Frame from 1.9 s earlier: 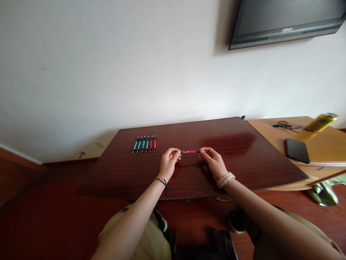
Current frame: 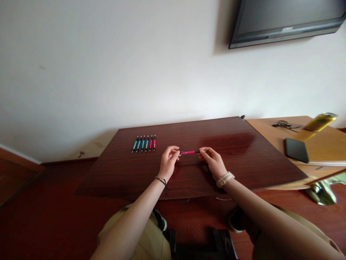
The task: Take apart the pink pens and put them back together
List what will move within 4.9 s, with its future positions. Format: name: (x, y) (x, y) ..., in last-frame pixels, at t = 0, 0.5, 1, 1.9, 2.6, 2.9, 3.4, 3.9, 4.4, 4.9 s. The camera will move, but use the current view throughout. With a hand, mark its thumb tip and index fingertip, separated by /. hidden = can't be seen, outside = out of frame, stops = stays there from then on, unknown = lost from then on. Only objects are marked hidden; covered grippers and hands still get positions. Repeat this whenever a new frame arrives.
pink pen barrel: (187, 152) (186, 152) (186, 152) (183, 151) (177, 148) (178, 148) (184, 151) (189, 156) (185, 155) (169, 157)
black pen grip: (198, 152) (198, 151) (197, 152) (197, 151) (203, 149) (207, 151) (208, 152) stops
white ink refill: hidden hidden hidden hidden (194, 148) (199, 153) stops
left hand: (180, 153)/(179, 150) (181, 153)/(180, 151) (177, 150)/(177, 158) (175, 149)/(175, 157) (168, 146)/(168, 155) (170, 147)/(170, 155) (178, 151)/(177, 156) (185, 156)/(184, 157) (180, 156)/(179, 155) (168, 160)/(168, 159)
right hand: (201, 151)/(200, 151) (201, 151)/(201, 151) (200, 152)/(200, 151) (201, 151)/(200, 151) (207, 148)/(207, 149) (210, 152)/(209, 151) (203, 153)/(203, 146) (200, 157)/(197, 156) (199, 159)/(198, 155) (198, 159)/(196, 157)

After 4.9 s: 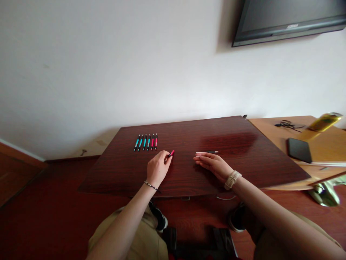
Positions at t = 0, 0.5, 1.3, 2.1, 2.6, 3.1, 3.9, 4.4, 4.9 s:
black pen grip: (211, 152) (211, 152) (211, 152) (211, 152) (211, 152) (211, 152) (210, 152) (204, 153) (210, 148)
white ink refill: (202, 152) (202, 152) (202, 152) hidden hidden hidden (202, 152) (196, 154) (194, 152)
left hand: (170, 158)/(170, 157) (172, 165)/(170, 164) (186, 164)/(187, 162) (185, 159)/(185, 157) (184, 158)/(183, 156) (183, 160)/(182, 155) (182, 158)/(181, 155) (191, 157)/(191, 155) (186, 154)/(186, 157)
right hand: (200, 157)/(197, 155) (198, 157)/(196, 156) (192, 160)/(192, 159) (193, 156)/(192, 156) (192, 158)/(191, 158) (189, 155)/(188, 156) (210, 152)/(207, 151) (204, 153)/(202, 154) (212, 150)/(207, 150)

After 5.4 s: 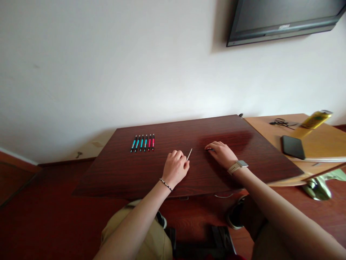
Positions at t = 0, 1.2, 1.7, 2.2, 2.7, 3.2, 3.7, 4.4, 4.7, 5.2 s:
black pen grip: (208, 149) (197, 153) (198, 154) (199, 154) (196, 154) (196, 153) (192, 160) (191, 157) stops
left hand: (188, 161)/(186, 165) (189, 162)/(188, 163) (191, 163)/(194, 162) (187, 162)/(190, 160) (182, 161)/(184, 160) (181, 160)/(183, 159) (190, 164)/(192, 164) (188, 160)/(188, 160) (188, 159)/(187, 161) (186, 155)/(187, 165)
right hand: (210, 150)/(206, 150) (199, 154)/(195, 156) (199, 154)/(196, 155) (202, 152)/(199, 154) (193, 157)/(196, 155) (194, 155)/(194, 152) (196, 165)/(187, 152) (195, 157)/(195, 158) stops

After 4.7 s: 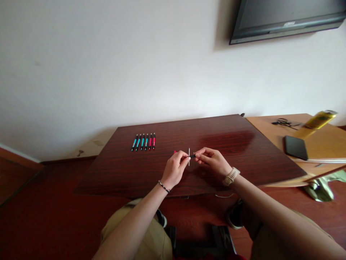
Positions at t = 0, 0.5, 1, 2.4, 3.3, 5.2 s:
silver pen tip: (196, 156) (195, 156) (195, 156) (207, 151) hidden (207, 153)
left hand: (189, 158)/(188, 161) (188, 154)/(189, 164) (193, 159)/(191, 160) (186, 153)/(187, 162) (194, 158)/(195, 162) (166, 148)/(169, 151)
right hand: (197, 156)/(197, 157) (196, 158)/(196, 158) (196, 158)/(196, 158) (211, 154)/(207, 150) (197, 159)/(196, 148) outside

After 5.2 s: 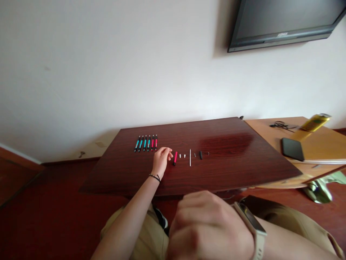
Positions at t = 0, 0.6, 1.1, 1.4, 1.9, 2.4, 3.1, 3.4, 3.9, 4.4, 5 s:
left hand: (169, 149)/(171, 152) (164, 148)/(166, 150) (164, 148)/(166, 150) (164, 149)/(166, 150) (165, 148)/(167, 150) (167, 151)/(170, 154) (174, 157)/(175, 154) (177, 159)/(178, 155) (177, 162)/(178, 153) (180, 160)/(181, 153) (180, 156)/(183, 155)

